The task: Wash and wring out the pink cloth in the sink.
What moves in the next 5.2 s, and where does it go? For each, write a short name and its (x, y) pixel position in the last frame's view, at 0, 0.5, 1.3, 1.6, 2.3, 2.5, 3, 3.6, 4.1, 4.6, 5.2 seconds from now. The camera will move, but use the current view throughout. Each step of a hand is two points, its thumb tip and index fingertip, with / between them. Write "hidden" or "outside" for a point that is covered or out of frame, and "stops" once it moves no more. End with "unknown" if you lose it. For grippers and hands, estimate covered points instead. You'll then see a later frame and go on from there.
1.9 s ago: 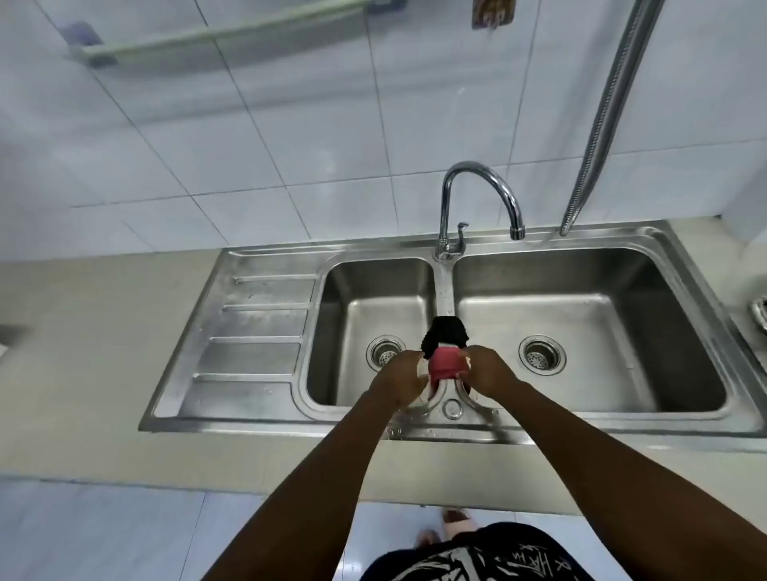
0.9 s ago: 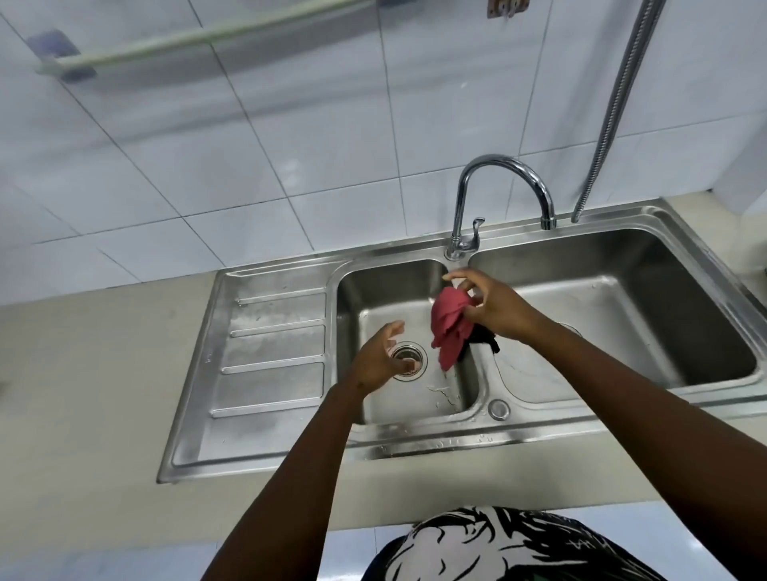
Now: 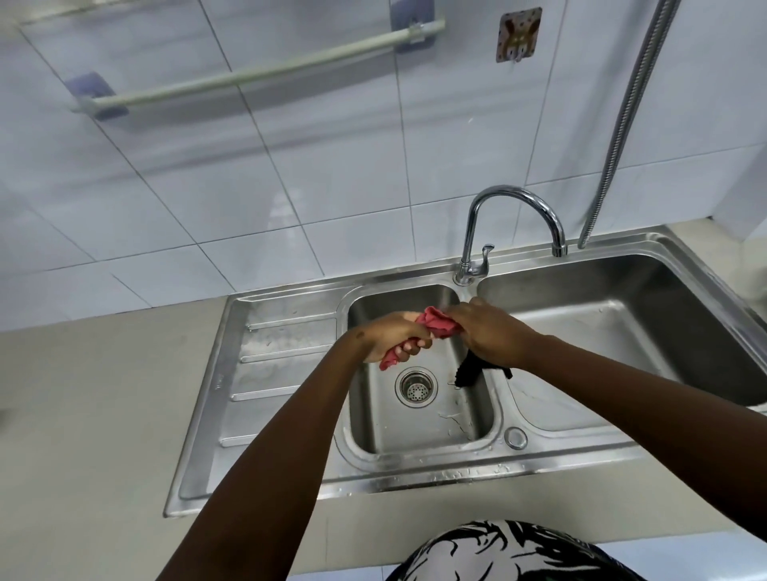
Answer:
pink cloth: (435, 322) (436, 315) (428, 312) (426, 302) (425, 310) (430, 309) (431, 328) (437, 342) (452, 324) (453, 344) (455, 336)
left hand: (430, 340)/(434, 336) (427, 321)/(416, 317) (421, 313)/(407, 322) (400, 305)/(397, 301) (411, 311)/(403, 313) (405, 310)/(405, 306) (416, 317)/(419, 323) (413, 321)/(421, 317) (388, 284)/(396, 289) (407, 281)/(407, 300) (370, 301)/(368, 308)
right hand: (461, 331)/(442, 314) (452, 326)/(461, 330) (446, 324)/(448, 307) (439, 329)/(434, 317) (436, 331)/(449, 324) (436, 335)/(442, 333) (439, 318)/(436, 330) (448, 322)/(450, 324) (481, 293)/(481, 303) (461, 335)/(461, 333) (488, 301)/(484, 296)

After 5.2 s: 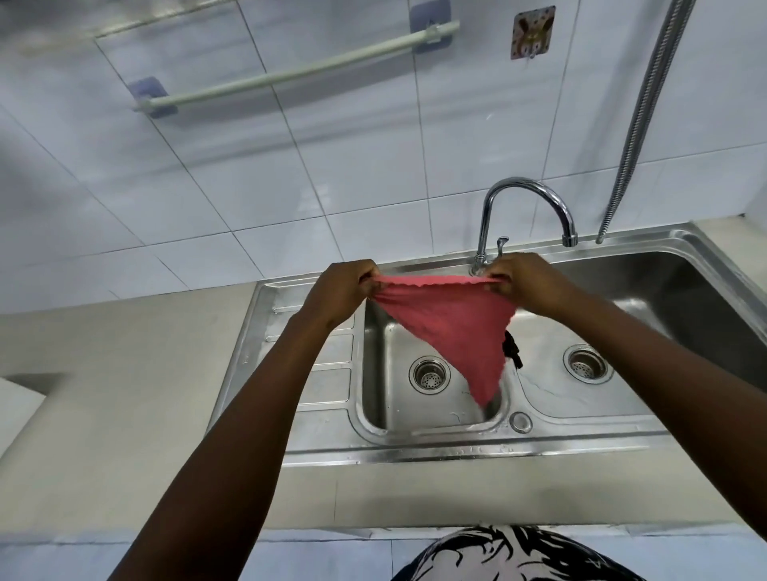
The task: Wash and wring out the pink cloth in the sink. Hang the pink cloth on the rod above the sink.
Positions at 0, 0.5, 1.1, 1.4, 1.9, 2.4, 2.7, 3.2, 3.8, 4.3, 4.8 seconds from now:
pink cloth: (455, 320) (416, 327) (420, 335) (388, 231) (328, 121) (321, 125) (316, 104) (274, 120) (244, 125) (234, 121) (234, 121)
left hand: (378, 286)/(376, 291) (347, 302)/(358, 301) (330, 311)/(337, 316) (279, 202)/(292, 203) (232, 91)/(236, 73) (236, 80)/(201, 71) (216, 73)/(234, 69) (170, 112)/(183, 96) (142, 132)/(145, 91) (261, 179)/(252, 153) (415, 305)/(410, 285)
right hand: (488, 288)/(485, 284) (498, 287)/(487, 297) (488, 283)/(476, 290) (437, 154)/(424, 149) (364, 33)/(357, 45) (354, 39)/(361, 18) (339, 36)/(352, 39) (307, 76)/(302, 66) (303, 89)/(283, 65) (315, 142)/(306, 113) (482, 301)/(480, 283)

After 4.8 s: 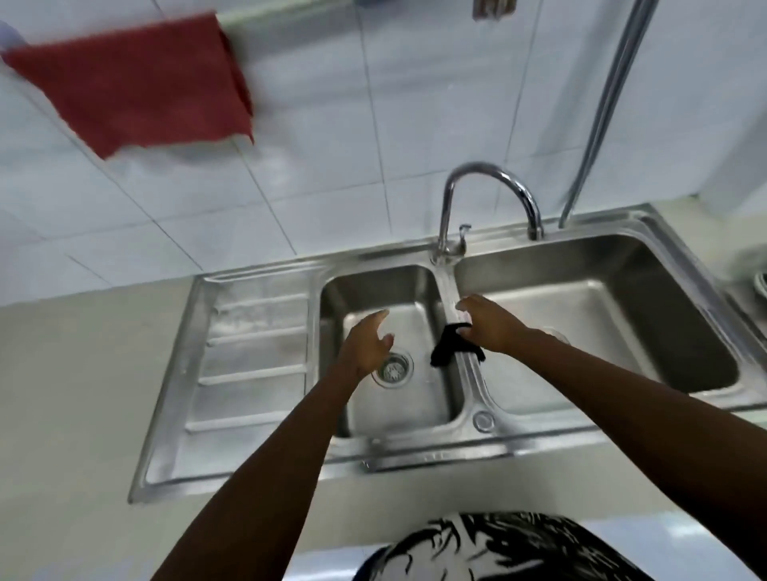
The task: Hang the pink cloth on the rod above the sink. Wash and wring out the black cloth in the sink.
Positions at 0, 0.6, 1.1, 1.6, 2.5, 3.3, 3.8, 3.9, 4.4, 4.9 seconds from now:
black cloth: (457, 341) (470, 387) (484, 373) (472, 357) (449, 338) (417, 312) (426, 303) (430, 302) (413, 297) (421, 299)
left hand: (391, 336)/(385, 312) (426, 415)/(423, 393) (424, 416)/(423, 401) (477, 410)/(442, 345) (454, 357)/(445, 365) (420, 324)/(412, 349) (417, 318)/(406, 312) (417, 318)/(409, 314) (407, 321)/(402, 334) (400, 314)/(396, 311)
right hand: (463, 332)/(461, 310) (488, 402)/(490, 384) (502, 377)/(495, 362) (500, 361)/(482, 342) (479, 348)/(483, 333) (462, 327)/(438, 306) (444, 335)/(456, 337) (444, 338)/(454, 335) (439, 313)/(441, 303) (432, 333)/(448, 335)

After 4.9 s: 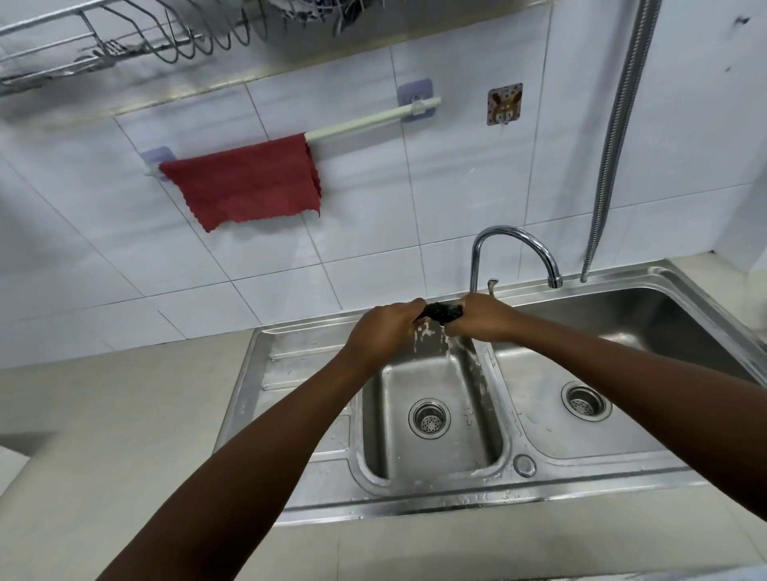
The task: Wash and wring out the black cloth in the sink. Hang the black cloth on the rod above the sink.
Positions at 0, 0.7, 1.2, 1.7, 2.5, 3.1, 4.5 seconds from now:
black cloth: (441, 313) (452, 338) (452, 330) (441, 370) (424, 339) (423, 349) (343, 159)
left hand: (422, 316)/(418, 315) (433, 342)/(436, 332) (414, 331)/(417, 323) (395, 354)/(384, 364) (340, 323)/(362, 311) (326, 319)/(338, 327) (277, 128)/(270, 126)
right hand: (449, 332)/(463, 331) (460, 314)/(466, 322) (486, 273)/(485, 283) (497, 340)/(495, 328) (490, 294)/(494, 298) (481, 274)/(483, 282) (385, 103)/(389, 92)

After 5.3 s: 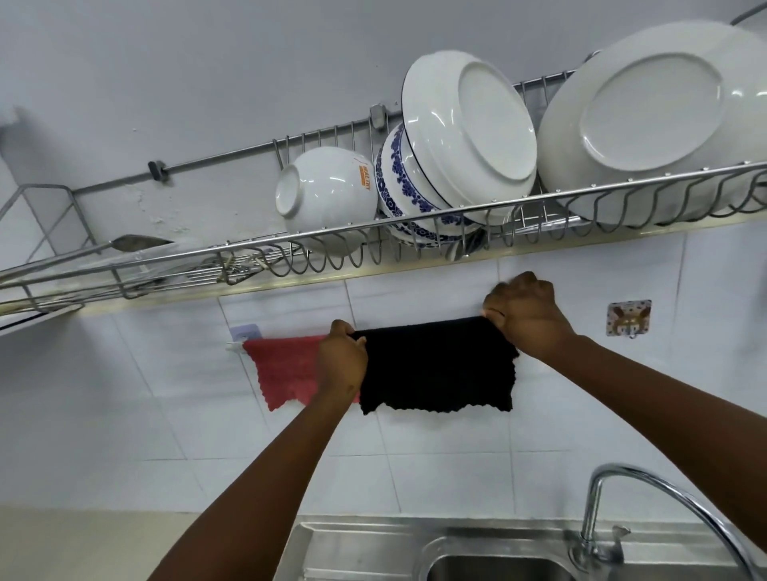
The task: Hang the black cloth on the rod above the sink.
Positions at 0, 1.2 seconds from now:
left hand: (359, 335)/(354, 336) (342, 382)/(350, 348)
right hand: (492, 315)/(503, 321) (535, 367)/(525, 341)

